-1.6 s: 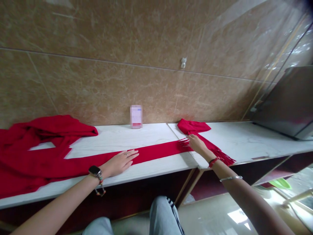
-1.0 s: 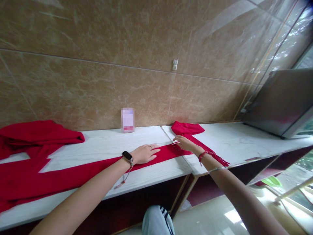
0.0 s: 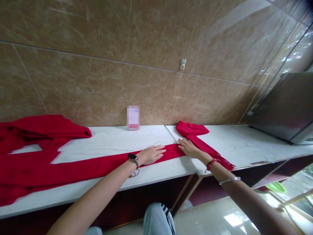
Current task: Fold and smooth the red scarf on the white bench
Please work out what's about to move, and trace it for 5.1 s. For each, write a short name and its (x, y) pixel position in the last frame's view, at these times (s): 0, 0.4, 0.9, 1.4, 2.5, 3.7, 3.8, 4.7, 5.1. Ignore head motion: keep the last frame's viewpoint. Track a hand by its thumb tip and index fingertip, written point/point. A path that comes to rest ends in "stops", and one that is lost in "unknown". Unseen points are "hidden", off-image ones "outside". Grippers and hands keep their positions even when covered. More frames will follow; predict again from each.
long red fringed scarf: (90, 168) (90, 170) (81, 170) (73, 171) (86, 171) (84, 174) (84, 173) (90, 171) (94, 170)
left hand: (162, 156)/(166, 152) (141, 163)/(147, 156) (131, 166)/(137, 158) (106, 169)/(113, 159) (29, 180)/(45, 175) (22, 196)/(57, 181) (22, 196)/(60, 180) (89, 173)/(96, 162) (90, 175)/(97, 163)
right hand: (179, 147)/(176, 142) (156, 153)/(152, 147) (160, 153)/(155, 148) (137, 154)/(132, 146) (115, 165)/(112, 158) (119, 171)/(114, 162) (119, 170)/(114, 162) (94, 173)/(98, 160) (138, 160)/(136, 155)

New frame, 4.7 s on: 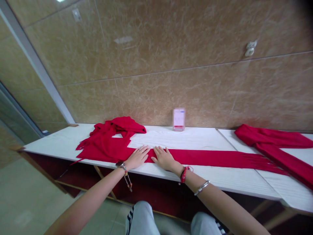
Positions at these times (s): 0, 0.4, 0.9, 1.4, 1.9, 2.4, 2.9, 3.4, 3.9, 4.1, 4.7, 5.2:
long red fringed scarf: (149, 155) (151, 155) (148, 153) (147, 152) (146, 154) (147, 154) (147, 154) (146, 153) (144, 151) (143, 151) (144, 152) (144, 144)
left hand: (148, 156)/(152, 150) (149, 158)/(152, 151) (185, 152)/(187, 145) (190, 156)/(192, 149) (183, 154)/(184, 149) (180, 156)/(182, 149) unknown
right hand: (152, 157)/(153, 148) (186, 157)/(183, 152) (205, 156)/(200, 151) (246, 158)/(237, 155) (196, 148)/(193, 144) (198, 149)/(194, 146) (199, 149)/(195, 147) (204, 151)/(199, 149) (224, 165)/(219, 165) (222, 163)/(219, 165) (216, 158)/(213, 157) (218, 128)/(213, 121)

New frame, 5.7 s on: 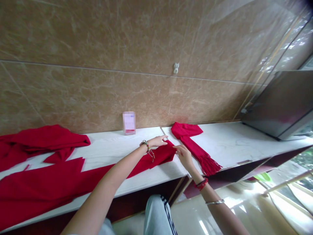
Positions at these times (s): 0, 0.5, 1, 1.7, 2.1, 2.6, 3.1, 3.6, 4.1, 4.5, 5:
long red fringed scarf: (90, 180) (95, 177) (96, 176) (95, 176) (90, 178) (90, 177) (96, 176) (94, 174) (92, 172) stops
left hand: (166, 144)/(168, 138) (163, 146)/(165, 145) (162, 147)/(164, 145) (164, 146)/(165, 142) (159, 142)/(162, 135) (158, 139)/(161, 132) (128, 167)/(129, 156) (95, 171)/(100, 160) (120, 169)/(126, 161) (138, 167)/(144, 158) (149, 153)/(151, 150)
right hand: (178, 150)/(173, 147) (180, 154)/(173, 146) (178, 152)/(173, 146) (181, 150)/(175, 143) (169, 150)/(168, 139) (182, 138)/(178, 131) (190, 151)/(185, 146) (187, 149)/(183, 144) (179, 149)/(177, 144) (161, 160)/(158, 153) (165, 160)/(161, 158)

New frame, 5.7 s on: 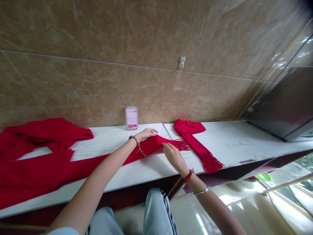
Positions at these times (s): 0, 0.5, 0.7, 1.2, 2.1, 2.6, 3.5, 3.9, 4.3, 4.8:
long red fringed scarf: (95, 164) (84, 167) (84, 167) (96, 164) (107, 165) stops
left hand: (158, 135)/(158, 133) (151, 113)/(152, 112) (153, 116)/(154, 112) (150, 138)/(151, 137) (157, 159)/(159, 150) (153, 156)/(157, 154) (153, 158)/(160, 155) (155, 160)/(160, 159) (163, 156)/(163, 148) (157, 157)/(156, 149)
right hand: (165, 147)/(161, 145) (151, 125)/(151, 119) (154, 126)/(154, 122) (163, 129)/(164, 127) (175, 146)/(174, 140) (170, 153)/(166, 151) (173, 156)/(167, 153) (173, 158)/(168, 155) (167, 152)/(165, 145) (170, 152)/(167, 149)

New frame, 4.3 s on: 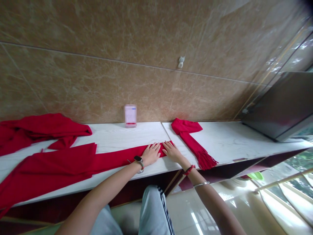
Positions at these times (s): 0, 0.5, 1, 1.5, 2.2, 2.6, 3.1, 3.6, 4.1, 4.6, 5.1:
long red fringed scarf: (106, 161) (106, 160) (110, 161) (122, 154) (117, 159) (110, 160) (99, 162) (84, 168) (88, 167) stops
left hand: (161, 153)/(161, 146) (155, 154)/(155, 146) (108, 152)/(104, 145) (94, 153)/(94, 147) (50, 169)/(46, 161) (27, 167)/(28, 158) (7, 173)/(2, 166) unknown
right hand: (165, 149)/(163, 143) (168, 150)/(164, 147) (146, 152)/(143, 146) (157, 146)/(154, 142) (115, 165)/(111, 154) (117, 165)/(112, 157) (121, 163)/(117, 156) (121, 164)/(116, 157) (120, 161)/(115, 157) (121, 162)/(113, 160) (121, 166)/(114, 165)

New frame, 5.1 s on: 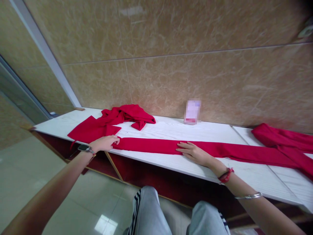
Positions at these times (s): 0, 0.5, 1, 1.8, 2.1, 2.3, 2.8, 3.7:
left hand: (113, 146)/(118, 146) (152, 150)/(158, 144) (165, 149)/(168, 142) (175, 147)/(179, 140) (174, 149)/(180, 144) (179, 147)/(183, 141) (181, 149)/(185, 143) (198, 148)/(200, 142)
right hand: (183, 154)/(175, 151) (183, 156)/(174, 152) (179, 152)/(177, 142) (191, 148)/(189, 139) (194, 149)/(192, 140) (193, 144)/(192, 135) (233, 153)/(224, 148) (258, 154)/(248, 150)

